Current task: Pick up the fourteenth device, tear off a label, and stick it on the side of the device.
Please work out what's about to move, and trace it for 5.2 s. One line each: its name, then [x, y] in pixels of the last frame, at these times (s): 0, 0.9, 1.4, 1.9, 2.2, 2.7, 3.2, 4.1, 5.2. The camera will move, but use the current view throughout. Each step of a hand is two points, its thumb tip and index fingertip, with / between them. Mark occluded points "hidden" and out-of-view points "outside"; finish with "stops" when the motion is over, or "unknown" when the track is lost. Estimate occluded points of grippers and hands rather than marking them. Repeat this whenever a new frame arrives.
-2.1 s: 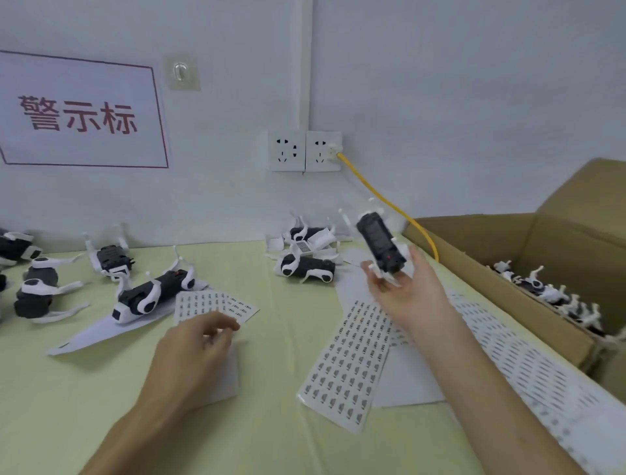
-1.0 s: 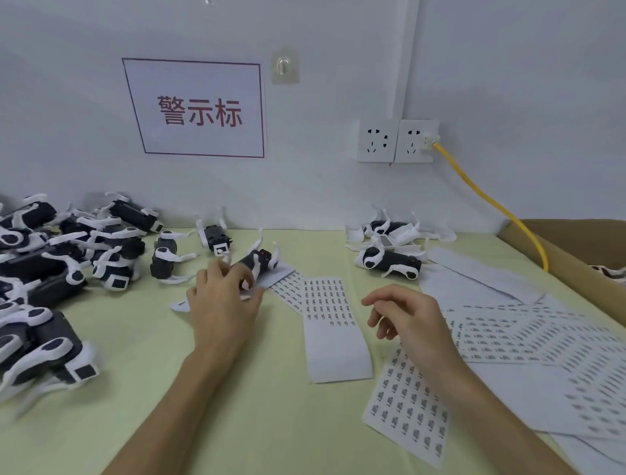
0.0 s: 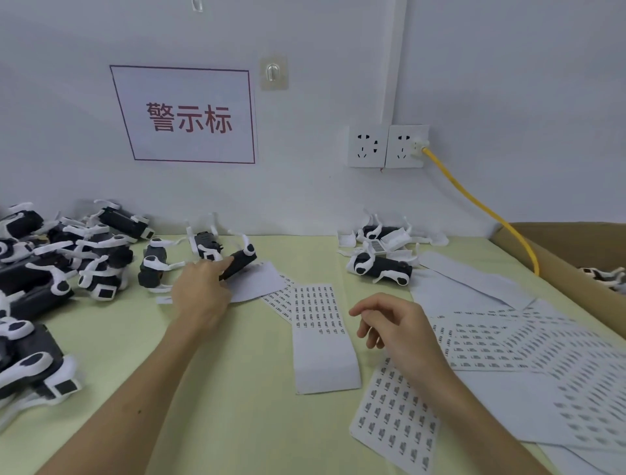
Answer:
black and white robot dog toy: [234, 263] [340, 301] [342, 304] [338, 294] [375, 260] [337, 290] [356, 309] [340, 300] [268, 277]
left hand: [212, 288]/[230, 260] [314, 287]/[323, 271] [323, 295]/[330, 296] [311, 278]/[318, 278] [328, 286]/[335, 291] [328, 287]/[345, 301] [355, 315]/[367, 327] [329, 287]/[359, 293] [270, 263]/[276, 272]
right hand: [365, 313]/[349, 315] [345, 313]/[350, 282] [359, 299]/[349, 290] [354, 291]/[355, 279] [380, 277]/[392, 262] [350, 305]/[354, 280] [360, 297]/[362, 293] [361, 309]/[349, 274] [332, 350]/[335, 307]

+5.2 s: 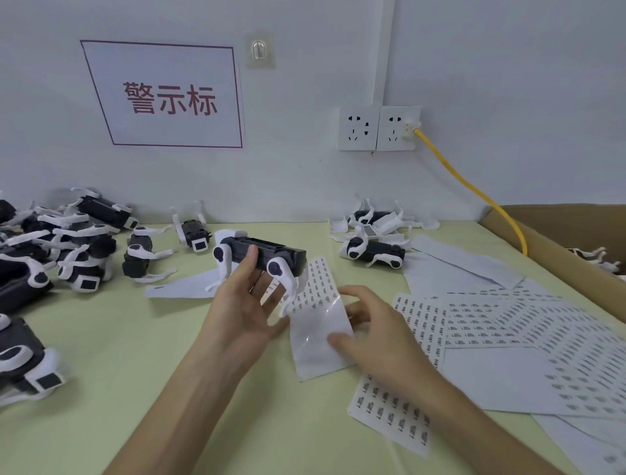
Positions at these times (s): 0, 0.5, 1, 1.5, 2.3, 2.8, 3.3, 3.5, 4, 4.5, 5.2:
black and white robot dog toy: [262, 257] [289, 259] [299, 265] [306, 270] [303, 271] [292, 259] [295, 259] [299, 260] [304, 261] stops
half-used label sheet: [319, 319] [328, 333] [337, 348] [341, 356] [341, 347] [306, 354] stops
small white label: hidden hidden hidden hidden [358, 297] [356, 293] [350, 299] [346, 303] [345, 311] [346, 303] [345, 302]
left hand: [263, 245]/[268, 256] [289, 254]/[290, 277] [296, 258]/[303, 281] [309, 265]/[327, 270] [311, 268]/[323, 269] [304, 262]/[307, 265] [300, 250]/[325, 269] [296, 255]/[310, 281] [306, 259]/[314, 282] [302, 259]/[317, 248] [308, 261]/[320, 266]
right hand: [328, 333]/[330, 290] [333, 309]/[331, 300] [328, 320]/[336, 311] [335, 324]/[334, 327] [361, 294]/[356, 303] [365, 289]/[356, 281] [352, 297]/[344, 280] [351, 301]/[340, 284] [356, 301]/[337, 306] [355, 294]/[345, 301] [344, 299]/[346, 300]

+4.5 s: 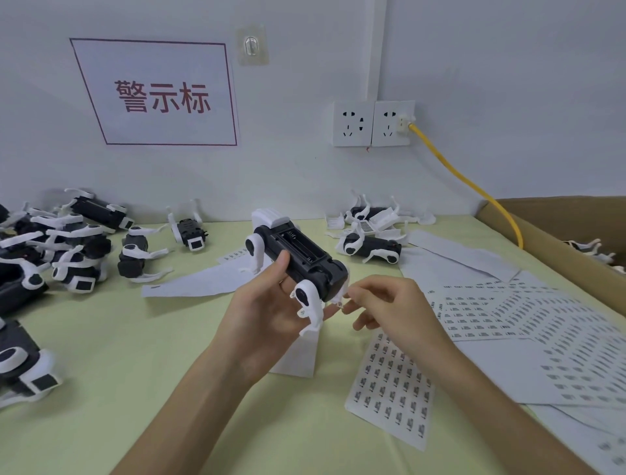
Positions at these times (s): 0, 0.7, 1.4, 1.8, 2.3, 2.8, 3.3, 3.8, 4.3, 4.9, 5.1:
black and white robot dog toy: [298, 258] [300, 258] [277, 264] [284, 262] [285, 264] [283, 264] [288, 262] [281, 264] [281, 264] [280, 262] [286, 261]
small white label: [342, 299] [341, 297] [310, 266] [309, 268] [312, 268] [311, 267] [312, 268] [310, 269] [308, 269] [309, 264] [312, 265]
left hand: [297, 255]/[312, 244] [303, 257]/[315, 262] [292, 268]/[303, 267] [304, 265]/[321, 269] [316, 267]/[327, 276] [317, 266]/[323, 278] [316, 267]/[343, 276] [311, 266]/[313, 281] [305, 269]/[301, 271] [304, 269]/[303, 260] [314, 276]/[312, 261]
right hand: [351, 290]/[341, 297] [341, 295]/[342, 296] [334, 307]/[305, 270] [328, 316]/[301, 273] [329, 316]/[305, 272] [329, 316]/[304, 273] [328, 314]/[305, 273] [325, 318]/[301, 276] [324, 313]/[300, 274] [348, 299]/[327, 297] [358, 276]/[356, 241]

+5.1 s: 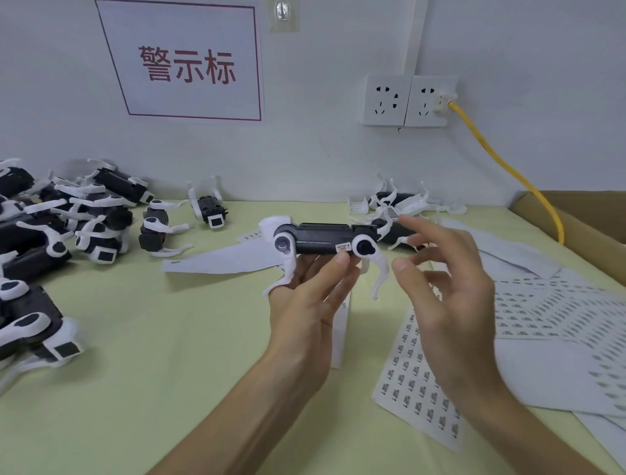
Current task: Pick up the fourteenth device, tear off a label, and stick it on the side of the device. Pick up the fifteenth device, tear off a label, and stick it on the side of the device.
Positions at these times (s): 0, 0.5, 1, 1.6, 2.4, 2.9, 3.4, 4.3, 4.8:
black and white robot dog toy: [323, 239] [322, 247] [329, 242] [323, 246] [359, 241] [426, 244] outside hidden hidden
black and white robot dog toy: [154, 229] [154, 229] [154, 229] [154, 229] [154, 229] [154, 229] [154, 229] [152, 227] [324, 193]
left hand: [346, 259]/[343, 243] [335, 253]/[342, 256] [345, 254]/[343, 251] [330, 255]/[350, 264] [356, 257]/[367, 265] [326, 271]/[345, 265] [329, 279]/[350, 275] [150, 220]/[147, 217] [281, 224]/[297, 212]
right hand: [397, 260]/[398, 222] [362, 275]/[370, 244] [370, 270]/[377, 242] [361, 274]/[371, 245] [372, 272]/[373, 248] [445, 234]/[420, 256] [543, 245]/[516, 228] [389, 280]/[377, 290] [385, 257]/[377, 238]

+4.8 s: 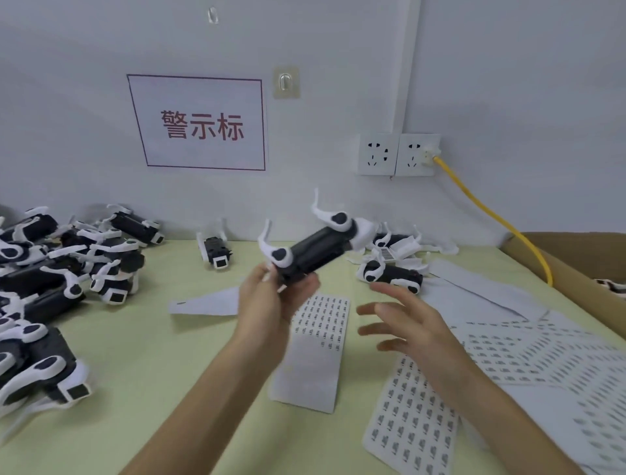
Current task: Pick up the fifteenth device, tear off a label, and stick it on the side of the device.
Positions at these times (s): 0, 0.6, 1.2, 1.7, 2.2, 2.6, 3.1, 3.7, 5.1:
black and white robot dog toy: [315, 248] [399, 296] [400, 321] [380, 316] [355, 308] [298, 284] [263, 298] [277, 301] [329, 322]
half-used label sheet: [313, 352] [313, 352] [313, 352] [313, 352] [313, 352] [313, 352] [333, 383] [332, 386] [363, 369]
left hand: [278, 271]/[293, 260] [329, 290]/[354, 300] [386, 328]/[406, 331] [380, 317]/[387, 321] [346, 300]/[370, 299] [296, 279]/[313, 271] [262, 267]/[285, 301] [278, 271]/[289, 291] [347, 309]/[336, 282]
right hand: [371, 304]/[365, 285] [395, 292]/[372, 293] [391, 293]/[376, 312] [386, 292]/[358, 306] [368, 306]/[359, 293] [365, 319]/[361, 293] [342, 372]/[335, 373] [330, 387]/[334, 353] [363, 332]/[364, 333]

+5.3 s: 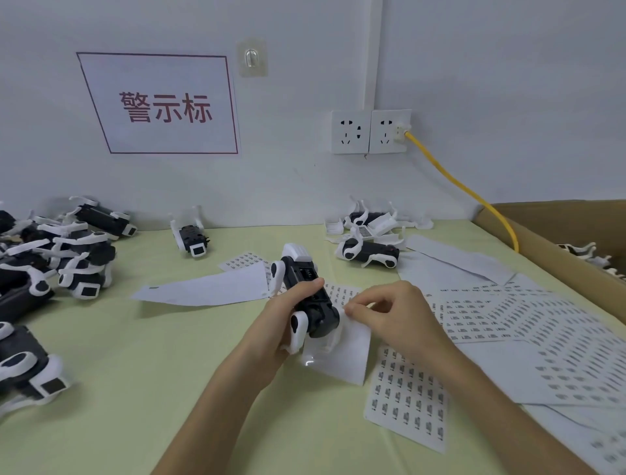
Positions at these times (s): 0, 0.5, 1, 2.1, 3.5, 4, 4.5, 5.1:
black and white robot dog toy: [305, 294] [310, 295] [313, 297] [312, 299] [320, 292] [309, 286] [323, 293] [322, 292]
small white label: hidden hidden hidden [356, 297] [348, 297] [350, 282] [357, 282] [359, 280]
left hand: [328, 286]/[319, 264] [335, 289]/[340, 288] [335, 290]/[341, 291] [334, 286]/[341, 298] [340, 283]/[353, 282] [327, 271]/[330, 260] [342, 281]/[358, 272] [341, 276]/[354, 267]
right hand: [347, 305]/[347, 313] [343, 315]/[343, 321] [349, 315]/[350, 326] [352, 298]/[354, 300] [353, 294]/[353, 260] [353, 286]/[349, 281] [359, 285]/[361, 288] [363, 280]/[363, 283]

